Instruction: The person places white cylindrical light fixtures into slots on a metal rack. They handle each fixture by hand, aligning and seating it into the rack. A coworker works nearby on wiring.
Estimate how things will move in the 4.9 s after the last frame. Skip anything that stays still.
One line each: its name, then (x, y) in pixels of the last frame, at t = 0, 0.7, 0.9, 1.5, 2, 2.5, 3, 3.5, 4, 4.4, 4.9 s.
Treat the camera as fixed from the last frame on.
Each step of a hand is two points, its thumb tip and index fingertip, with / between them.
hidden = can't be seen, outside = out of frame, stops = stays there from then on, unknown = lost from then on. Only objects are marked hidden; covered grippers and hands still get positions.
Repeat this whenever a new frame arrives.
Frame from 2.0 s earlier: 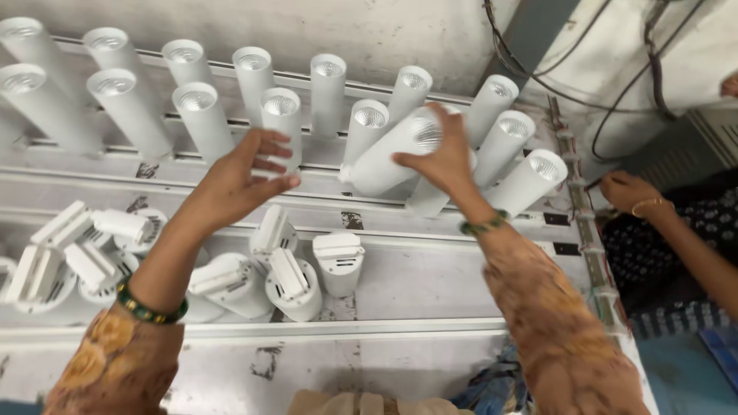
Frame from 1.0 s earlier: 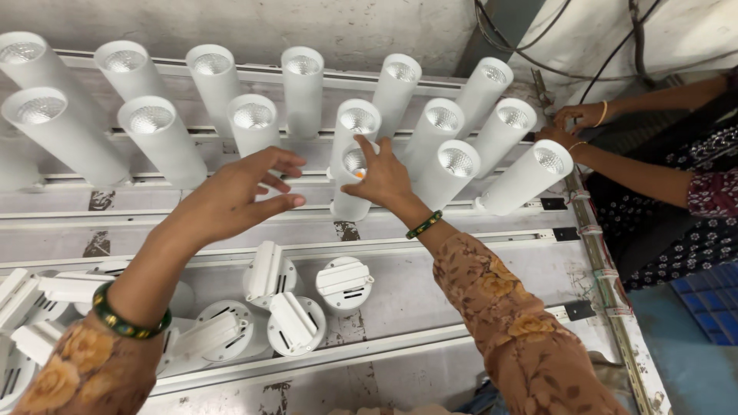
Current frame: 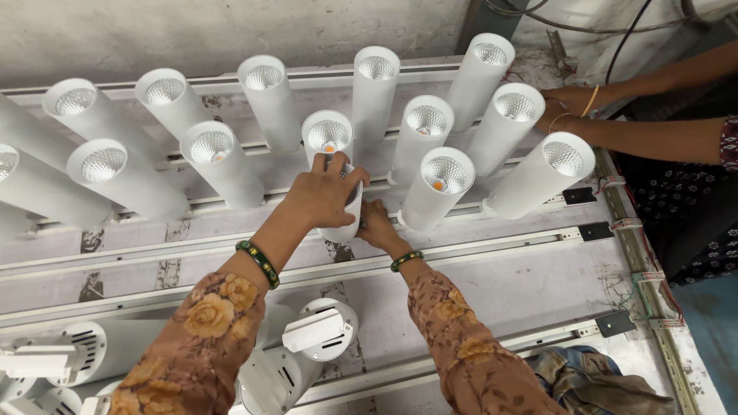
white cylindrical light fixture: (340, 207) (340, 207) (342, 208) (334, 214) (323, 205) stops
white cylindrical light fixture: (322, 330) (322, 330) (322, 330) (322, 330) (328, 348) (403, 400) outside (152, 324) (178, 220) (215, 211) (221, 210)
left hand: (347, 220)/(365, 180) (346, 222)/(364, 182) (347, 223)/(365, 183) (348, 228)/(360, 159) (332, 334)/(343, 294) outside outside outside (149, 334)/(150, 273) (172, 279)/(170, 238) (185, 246)/(179, 197)
right hand: (347, 234)/(347, 200) (343, 232)/(354, 212) (354, 234)/(360, 222) (388, 283)/(395, 269) (399, 337)/(392, 332) (456, 297)/(406, 301) (413, 279)/(365, 312) (219, 317)/(217, 190) (201, 227)/(173, 151) (220, 228)/(197, 166) (228, 226)/(198, 166)

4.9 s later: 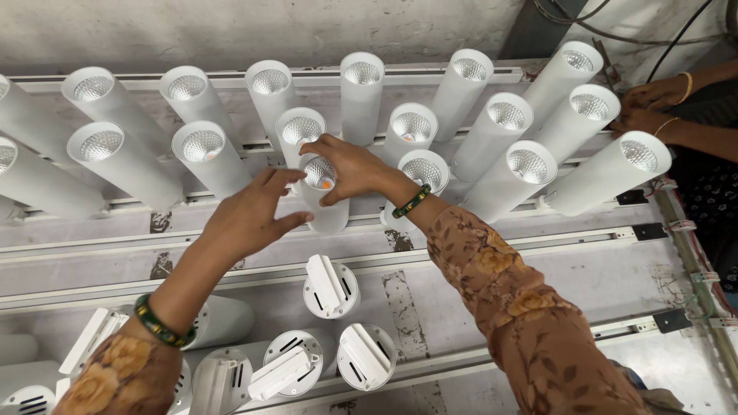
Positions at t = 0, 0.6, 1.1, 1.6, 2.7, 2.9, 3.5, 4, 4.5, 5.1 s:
white cylindrical light fixture: (330, 288) (330, 288) (330, 288) (330, 288) (413, 306) (483, 314) (725, 282) (677, 244) (635, 221) (636, 226)
left hand: (310, 220)/(301, 177) (341, 214)/(350, 166) (342, 212)/(350, 165) (344, 212)/(351, 163) (374, 325)/(418, 320) (442, 396)/(475, 407) (533, 288)/(532, 258) (519, 259)/(518, 244) (505, 259)/(512, 245) (506, 260)/(513, 245)
right hand: (328, 207)/(303, 151) (342, 243)/(349, 209) (335, 232)/(344, 217) (343, 241)/(353, 224) (483, 290)/(418, 303) (551, 287)/(483, 268) (719, 285)/outside (676, 250)/(733, 228) (629, 228)/(677, 198) (628, 234)/(681, 202)

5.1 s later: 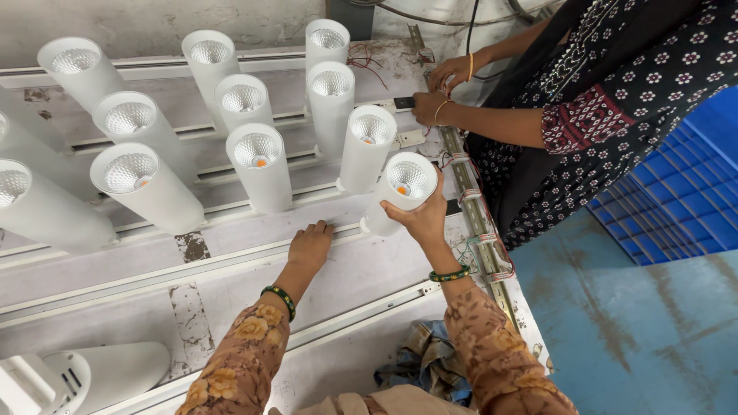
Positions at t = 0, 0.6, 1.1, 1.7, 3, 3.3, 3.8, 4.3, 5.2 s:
white cylindrical light fixture: (399, 194) (383, 198) (384, 203) (359, 210) (342, 231) (353, 234) (363, 225) (376, 207) (387, 208)
left hand: (320, 244)/(329, 228) (323, 246)/(329, 228) (421, 225)/(429, 154) (386, 226)/(400, 184) (368, 246)/(374, 198) (374, 253)/(385, 205) (375, 248)/(382, 206) (389, 226)/(401, 185) (407, 226)/(425, 184)
right hand: (380, 203)/(421, 166) (365, 212)/(408, 170) (369, 219)/(408, 175) (383, 232)/(380, 217) (381, 230)/(370, 228) (402, 224)/(368, 225) (412, 220)/(385, 228) (397, 252)/(391, 254) (403, 250)/(394, 252)

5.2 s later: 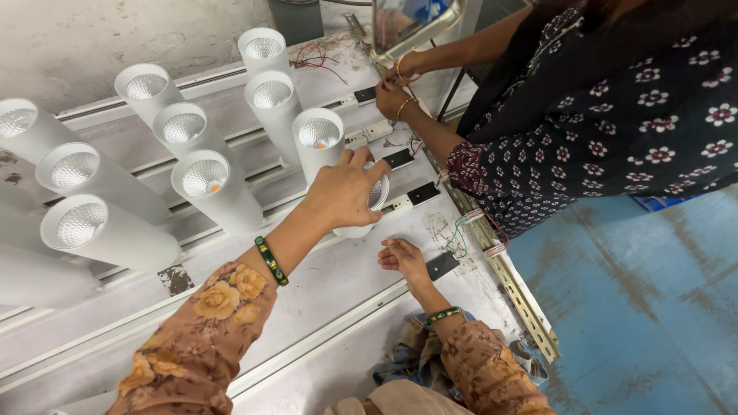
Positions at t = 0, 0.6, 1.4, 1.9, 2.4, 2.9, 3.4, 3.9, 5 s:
white cylindrical light fixture: (360, 202) (358, 198) (362, 202) (334, 207) (352, 193) (362, 200) (368, 204) (360, 202) (366, 201)
left hand: (375, 218)/(386, 172) (372, 214)/(379, 170) (376, 224)/(388, 178) (341, 224)/(351, 181) (368, 200)/(376, 156) (376, 219)/(387, 175) (380, 225)/(394, 177) (316, 257)/(301, 231) (314, 258)/(308, 242)
right hand: (390, 240)/(382, 244) (364, 242)/(370, 198) (367, 240)/(370, 207) (366, 237)/(367, 200) (366, 238)/(368, 202) (363, 240)/(365, 209) (351, 245)/(369, 194) (346, 231)/(358, 208) (354, 229)/(365, 210)

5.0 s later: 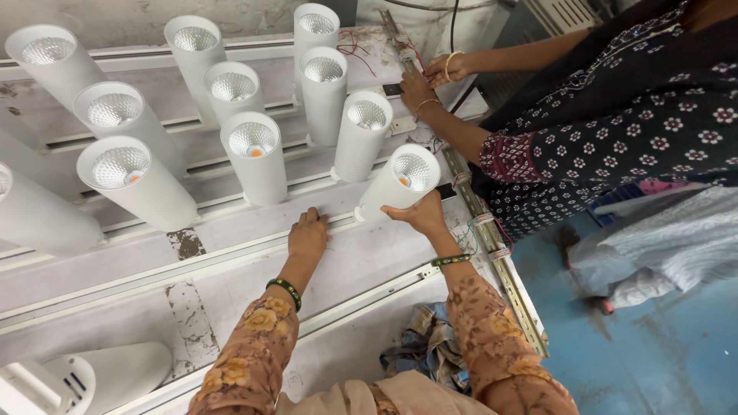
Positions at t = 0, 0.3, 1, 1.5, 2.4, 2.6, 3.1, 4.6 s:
white cylindrical light fixture: (399, 183) (385, 186) (391, 185) (425, 199) (476, 245) (483, 250) (451, 249) (410, 253)
left hand: (329, 238)/(324, 221) (329, 238)/(325, 221) (329, 240)/(325, 221) (330, 236)/(325, 219) (434, 344)/(388, 276) (429, 346)/(393, 282) (340, 280)/(407, 309) (347, 272)/(400, 297)
right hand: (384, 209)/(395, 193) (372, 215)/(384, 195) (377, 209)/(388, 195) (448, 188)/(436, 186) (522, 259)/(474, 204) (524, 269)/(470, 208) (522, 238)/(468, 186) (455, 220)/(417, 212)

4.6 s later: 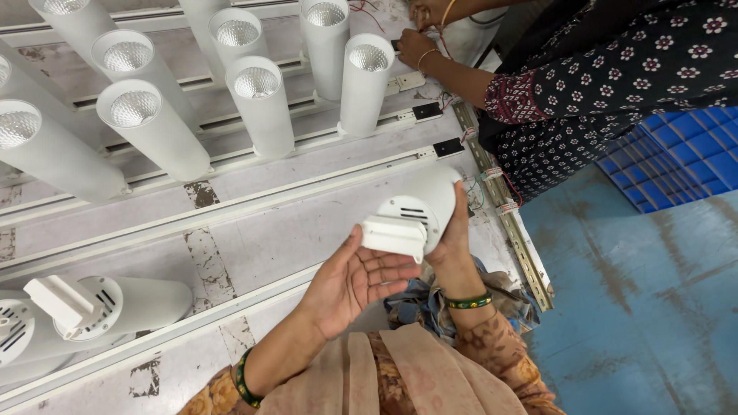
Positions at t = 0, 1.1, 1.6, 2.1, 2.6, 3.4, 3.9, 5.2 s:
white cylindrical light fixture: (415, 213) (439, 189) (420, 138) (413, 132) (398, 141) (414, 136) (423, 136) (352, 148)
left hand: (352, 224)/(402, 250) (374, 239)/(355, 208) (327, 198)/(331, 184) (325, 200)/(329, 186) (323, 197)/(328, 186) (330, 200)/(332, 186) (327, 200)/(329, 188) (307, 204)/(308, 187)
right hand: (460, 180)/(423, 174) (460, 178)/(499, 152) (408, 142)/(451, 98) (398, 136)/(438, 89) (386, 153)/(422, 101) (405, 148)/(442, 98) (407, 143)/(446, 96) (335, 162)/(373, 112)

